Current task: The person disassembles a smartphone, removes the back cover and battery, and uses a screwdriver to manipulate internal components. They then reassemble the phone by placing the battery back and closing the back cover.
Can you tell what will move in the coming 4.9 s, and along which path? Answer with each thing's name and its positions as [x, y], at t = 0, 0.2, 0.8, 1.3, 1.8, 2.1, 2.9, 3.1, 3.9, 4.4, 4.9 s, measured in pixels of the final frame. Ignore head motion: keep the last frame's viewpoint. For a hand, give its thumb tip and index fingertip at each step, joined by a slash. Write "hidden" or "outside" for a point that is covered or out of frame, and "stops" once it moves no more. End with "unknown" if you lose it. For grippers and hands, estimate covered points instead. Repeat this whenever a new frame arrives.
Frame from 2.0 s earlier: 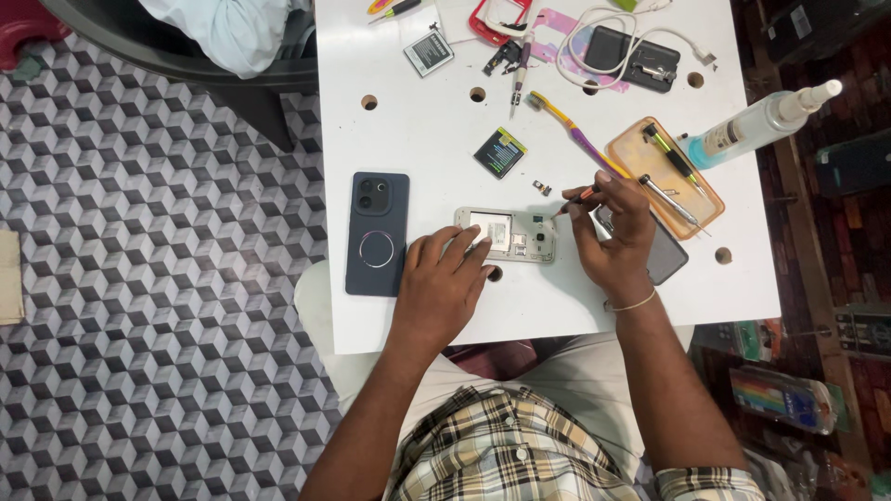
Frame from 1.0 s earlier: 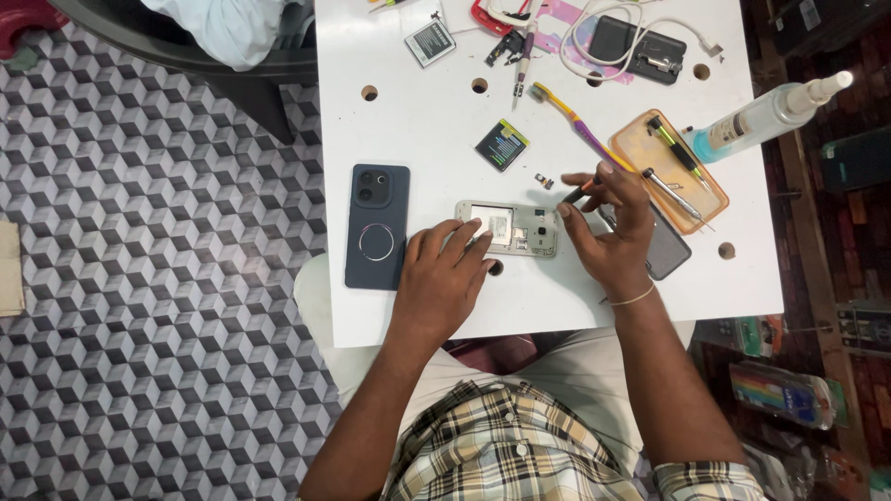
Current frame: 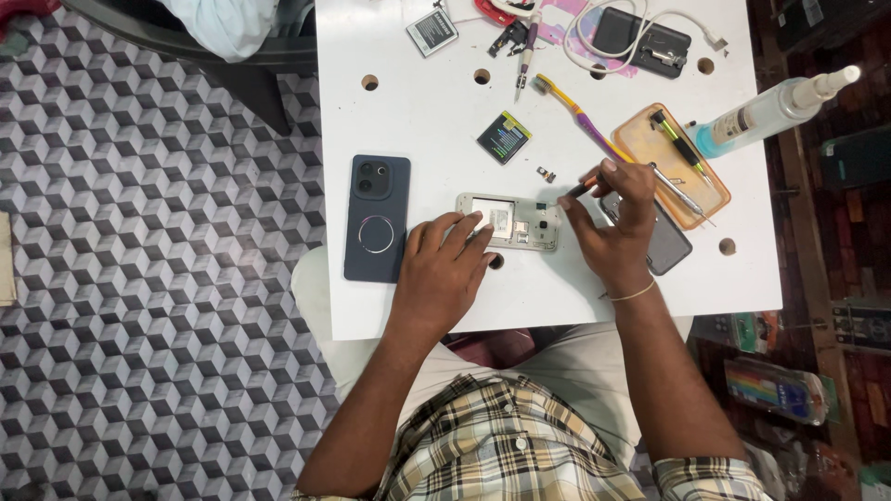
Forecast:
orange and black screwdriver: [582, 188] [583, 187] [581, 188] [583, 187] [582, 185] [580, 185] [601, 177] [607, 176] [646, 167] [753, 206] [689, 246]
left hand: [491, 259]/[489, 230] [490, 260]/[489, 231] [489, 259]/[488, 230] [491, 259]/[488, 230] [490, 258]/[488, 230] [490, 258]/[487, 230] [556, 260]/[547, 209] [559, 254]/[551, 205] [513, 275]/[526, 254] [518, 263]/[496, 211] [497, 265]/[515, 219]
right hand: [564, 199]/[604, 169] [571, 194]/[606, 163] [564, 199]/[604, 166] [566, 194]/[607, 164] [568, 192]/[605, 163] [576, 194]/[604, 159] [589, 185]/[639, 147] [595, 184]/[646, 147] [630, 172]/[697, 146] [745, 208]/[799, 178] [676, 247]/[679, 227]

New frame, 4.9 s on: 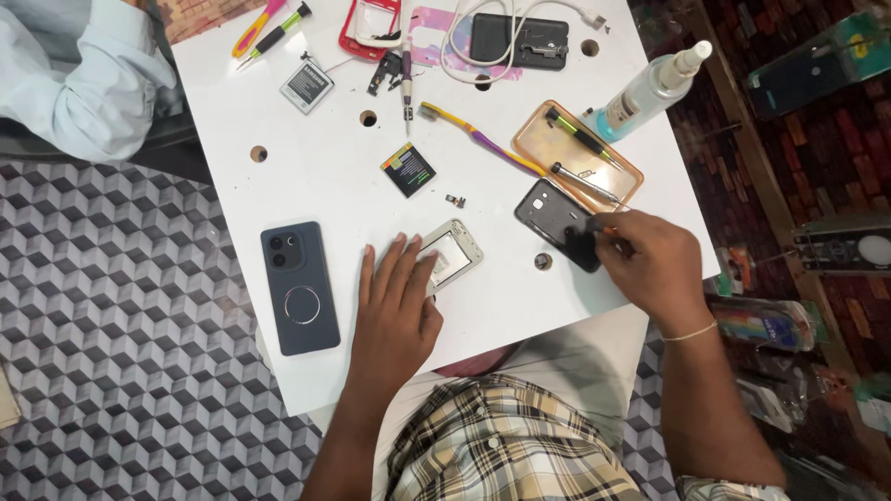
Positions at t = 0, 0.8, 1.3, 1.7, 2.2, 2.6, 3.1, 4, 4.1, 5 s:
orange and black screwdriver: [613, 238] [546, 213] [549, 204] [591, 201] [543, 217] [538, 226] [542, 202] [498, 316] [498, 315] [505, 313]
left hand: [423, 302]/[428, 254] [419, 295]/[391, 257] [396, 286]/[378, 260] [392, 288]/[384, 269] [398, 292]/[394, 269] [398, 290]/[393, 268] [398, 294]/[391, 273] [456, 369]/[462, 351] [458, 368]/[463, 350] [444, 360]/[456, 348]
right hand: [601, 240]/[598, 220] [552, 216]/[557, 205] [564, 205]/[569, 199] [575, 200]/[573, 184] [568, 215]/[563, 208] [566, 220]/[570, 220] [552, 217]/[547, 196] [475, 351]/[479, 348] [477, 350]/[482, 349] [480, 345]/[481, 343]

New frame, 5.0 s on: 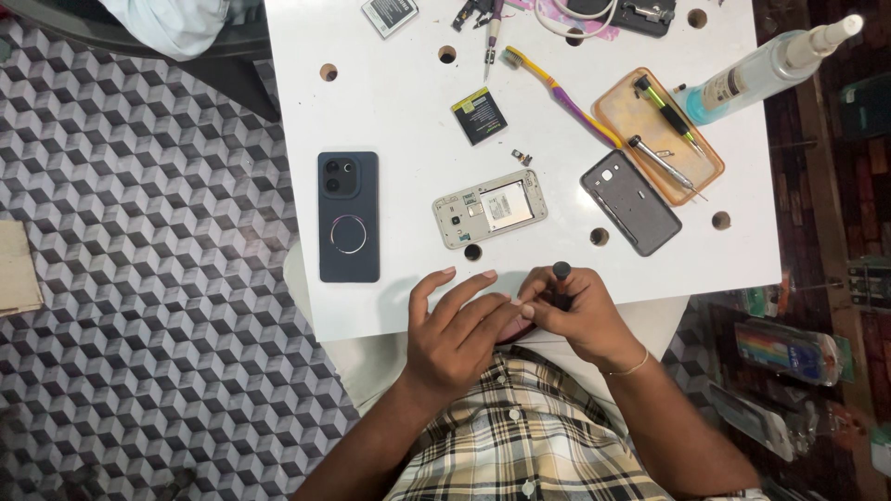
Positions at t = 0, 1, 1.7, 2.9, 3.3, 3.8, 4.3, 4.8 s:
orange and black screwdriver: [558, 281] [548, 242] [543, 246] [550, 235] [581, 227] [596, 194] [590, 202] [580, 202]
left hand: [499, 314]/[514, 303] [495, 262]/[489, 237] stops
right hand: [527, 310]/[528, 308] [552, 228]/[553, 215] [548, 237]/[549, 213] [550, 226]/[541, 209] [569, 224]/[571, 199] [595, 202]/[630, 177] [578, 214]/[626, 195] [574, 215]/[617, 198]

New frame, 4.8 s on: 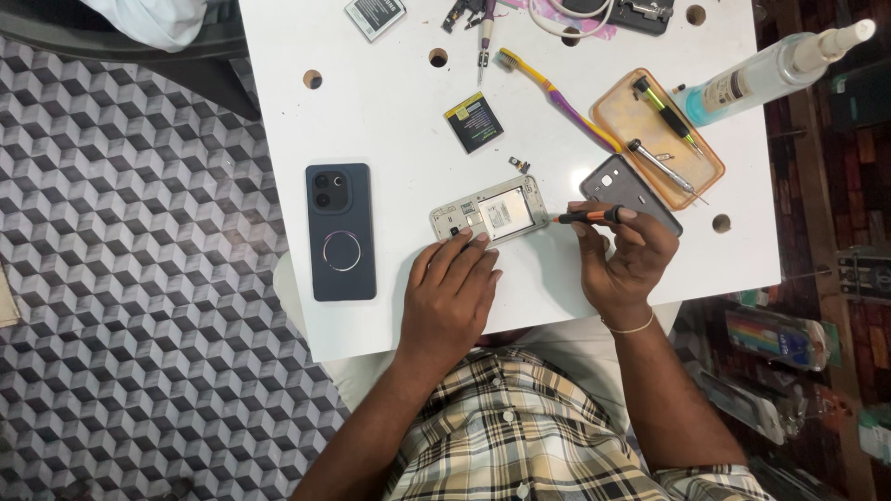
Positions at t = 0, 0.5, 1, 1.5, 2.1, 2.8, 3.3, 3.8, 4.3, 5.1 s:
orange and black screwdriver: [585, 216] [576, 219] [570, 218] [565, 218] [569, 227] stops
left hand: [495, 276]/[490, 253] [495, 277]/[491, 254] [493, 275]/[490, 254] [491, 276]/[488, 255] [494, 273]/[490, 254] [555, 243]/[554, 224] [548, 239]/[556, 225] [559, 243]/[557, 222] [557, 244]/[556, 224] [551, 237]/[566, 224]
right hand: [578, 227]/[625, 214] [558, 227]/[598, 211] [557, 221]/[593, 208] [554, 219]/[589, 210] [560, 227]/[590, 224] [549, 239]/[589, 231] [560, 241]/[585, 236] [559, 240]/[580, 233] [563, 236]/[584, 231] [563, 237]/[583, 227]

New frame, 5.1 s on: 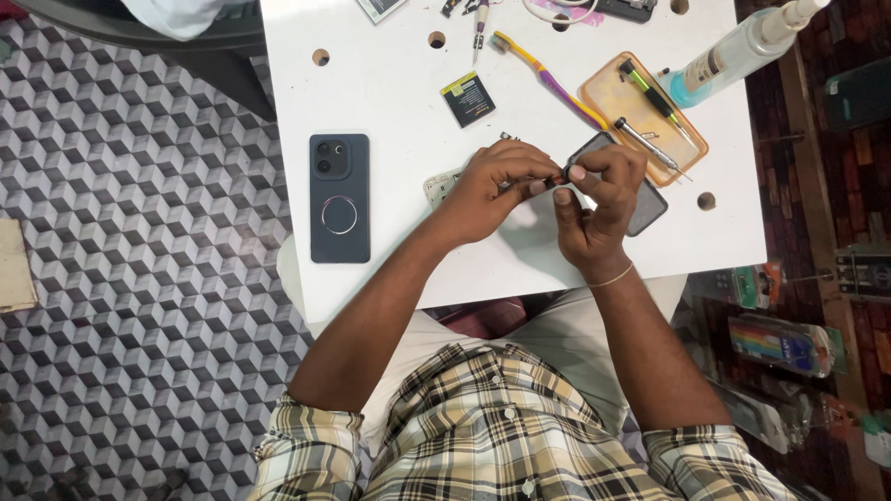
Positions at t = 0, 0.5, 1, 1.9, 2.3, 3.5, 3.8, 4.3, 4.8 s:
opened white smartphone: [479, 185] [479, 185] [479, 185] [486, 175] [482, 172] [482, 172] [478, 171] [484, 164] [481, 163]
orange and black screwdriver: [558, 178] [555, 180] [550, 177] [589, 160] [455, 161] [488, 216] [589, 180] [577, 155] [564, 159]
left hand: [545, 193]/[558, 178] [546, 200]/[554, 185] [538, 196]/[538, 177] [526, 198]/[523, 140] [442, 192]/[454, 169] [474, 237]/[466, 238] [513, 228]/[508, 193] [513, 215]/[520, 178] [511, 213]/[518, 179]
right hand: [554, 185]/[572, 170] [550, 185]/[568, 170] [544, 176]/[565, 164] [575, 162]/[635, 142] [628, 102]/[607, 114] [508, 226]/[512, 204] [572, 193]/[587, 177] [564, 171]/[605, 133] [554, 173]/[589, 141]

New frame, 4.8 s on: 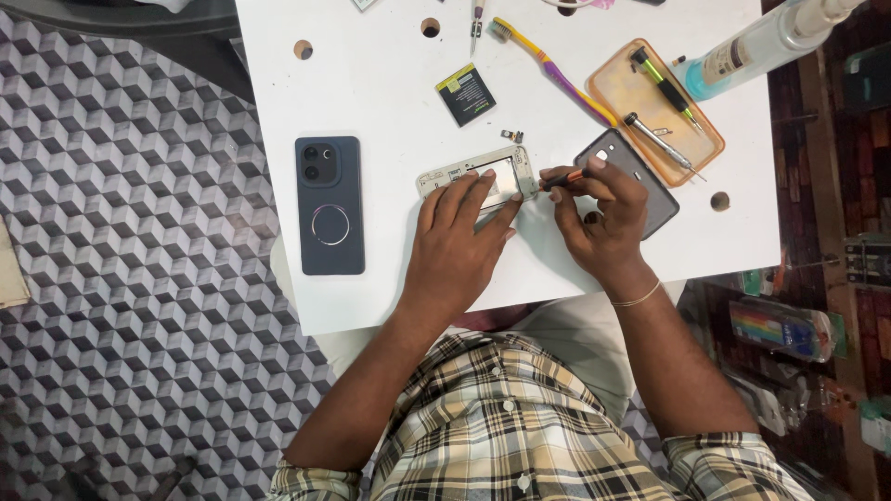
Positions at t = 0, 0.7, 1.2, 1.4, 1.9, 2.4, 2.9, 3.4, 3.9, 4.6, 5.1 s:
orange and black screwdriver: [565, 178] [563, 184] [550, 192] [552, 190] [751, 171] [629, 203] [604, 196] [536, 185] [536, 193] [542, 195] [550, 199]
left hand: [509, 233]/[516, 199] [507, 235]/[513, 201] [504, 234]/[512, 202] [503, 236]/[513, 204] [510, 237]/[516, 211] [514, 242]/[516, 221] stops
right hand: [555, 190]/[593, 163] [548, 191]/[583, 165] [539, 201]/[563, 181] [538, 196]/[566, 178] [730, 179]/[771, 130] [635, 211]/[634, 200] [594, 202]/[594, 181] [541, 192]/[537, 175] [549, 193]/[536, 172] [542, 198]/[530, 177] [550, 205]/[538, 179]

